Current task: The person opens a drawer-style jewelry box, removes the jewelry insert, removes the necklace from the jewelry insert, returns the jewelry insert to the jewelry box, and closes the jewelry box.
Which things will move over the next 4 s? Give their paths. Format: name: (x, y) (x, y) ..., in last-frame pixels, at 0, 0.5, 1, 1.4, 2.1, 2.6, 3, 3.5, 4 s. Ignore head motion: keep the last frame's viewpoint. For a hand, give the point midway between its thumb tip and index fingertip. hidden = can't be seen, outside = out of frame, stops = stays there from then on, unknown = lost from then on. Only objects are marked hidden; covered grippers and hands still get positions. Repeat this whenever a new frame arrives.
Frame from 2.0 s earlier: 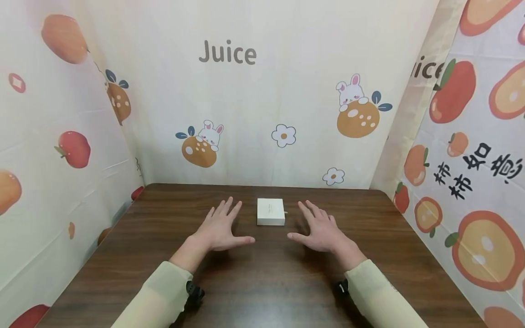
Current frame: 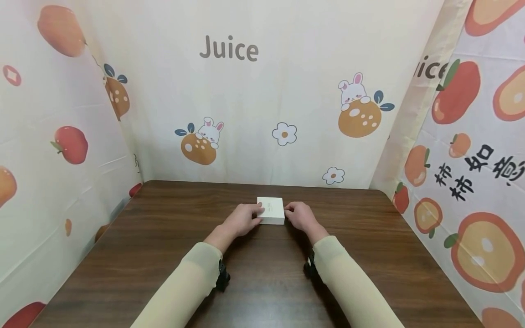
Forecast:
right hand: (285, 213) (285, 213) (286, 213) (288, 213) (291, 214) (293, 214) (294, 214) (296, 215) (299, 215)

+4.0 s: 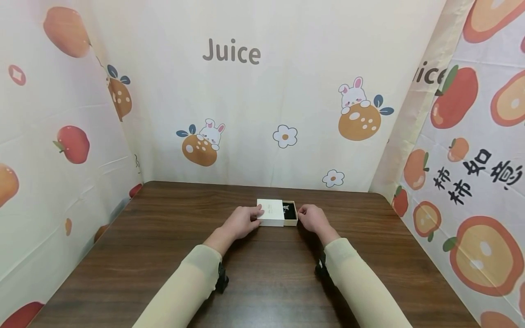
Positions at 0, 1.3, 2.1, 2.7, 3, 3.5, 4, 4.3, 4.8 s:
right hand: (299, 217) (306, 218) (307, 219) (309, 218) (306, 208) (302, 210) (302, 213) (301, 210) (302, 203)

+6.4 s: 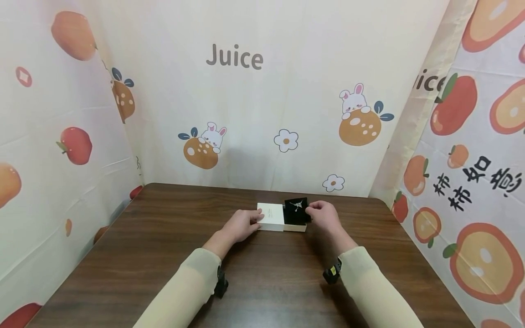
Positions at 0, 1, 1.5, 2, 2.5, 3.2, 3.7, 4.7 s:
black square jewelry insert: (296, 211) (296, 194) (294, 188) (285, 189) (283, 191) (282, 194) (281, 197) (277, 200)
silver pendant necklace: (299, 205) (298, 189) (296, 184) (287, 184) (283, 185) (283, 187) (281, 189) (276, 187)
left hand: (262, 222) (264, 218) (267, 204) (277, 195) (282, 186) (281, 189) (280, 190) (278, 183)
right hand: (308, 209) (308, 195) (306, 191) (297, 191) (291, 192) (290, 195) (289, 197) (289, 200)

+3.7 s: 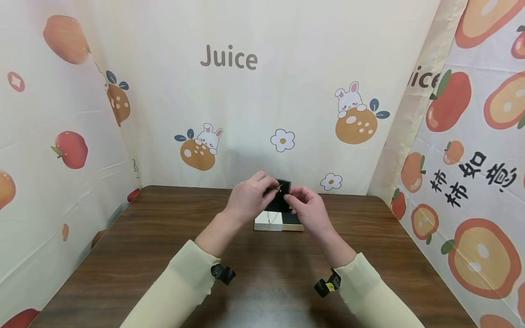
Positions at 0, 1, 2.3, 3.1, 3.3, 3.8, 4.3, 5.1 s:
black square jewelry insert: (277, 197) (273, 200) (272, 207) (278, 214) (280, 212) (283, 208) stops
silver pendant necklace: (277, 189) (273, 187) (263, 175) (246, 168) (243, 169) (238, 174) (230, 184) (218, 210)
left hand: (277, 190) (274, 183) (263, 165) (246, 156) (243, 157) (237, 163) (227, 170) (212, 190)
right hand: (286, 197) (286, 200) (286, 208) (292, 212) (293, 211) (296, 209) stops

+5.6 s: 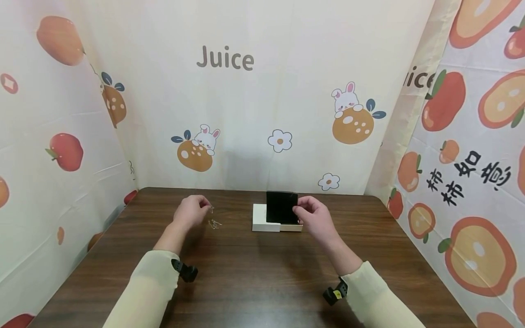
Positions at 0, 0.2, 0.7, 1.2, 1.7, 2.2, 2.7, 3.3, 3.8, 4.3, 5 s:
black square jewelry insert: (282, 208) (283, 207) (284, 204) (284, 204) (287, 203) (287, 203) (290, 198) (293, 200) (294, 208) (292, 210) (288, 214)
left hand: (208, 208) (208, 216) (205, 224) (220, 213) (251, 216) (259, 226) stops
right hand: (295, 208) (296, 207) (297, 205) (297, 204) (299, 203) (299, 203) (302, 198) (304, 197) (306, 204) (305, 206) (300, 216)

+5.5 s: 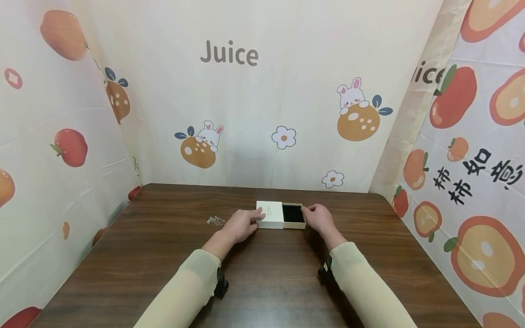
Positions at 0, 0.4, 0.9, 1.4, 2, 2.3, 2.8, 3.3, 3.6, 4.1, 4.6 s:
right hand: (306, 213) (307, 218) (306, 218) (304, 219) (300, 219) (297, 218) (295, 218) (292, 218) (290, 218) (287, 218) (286, 218)

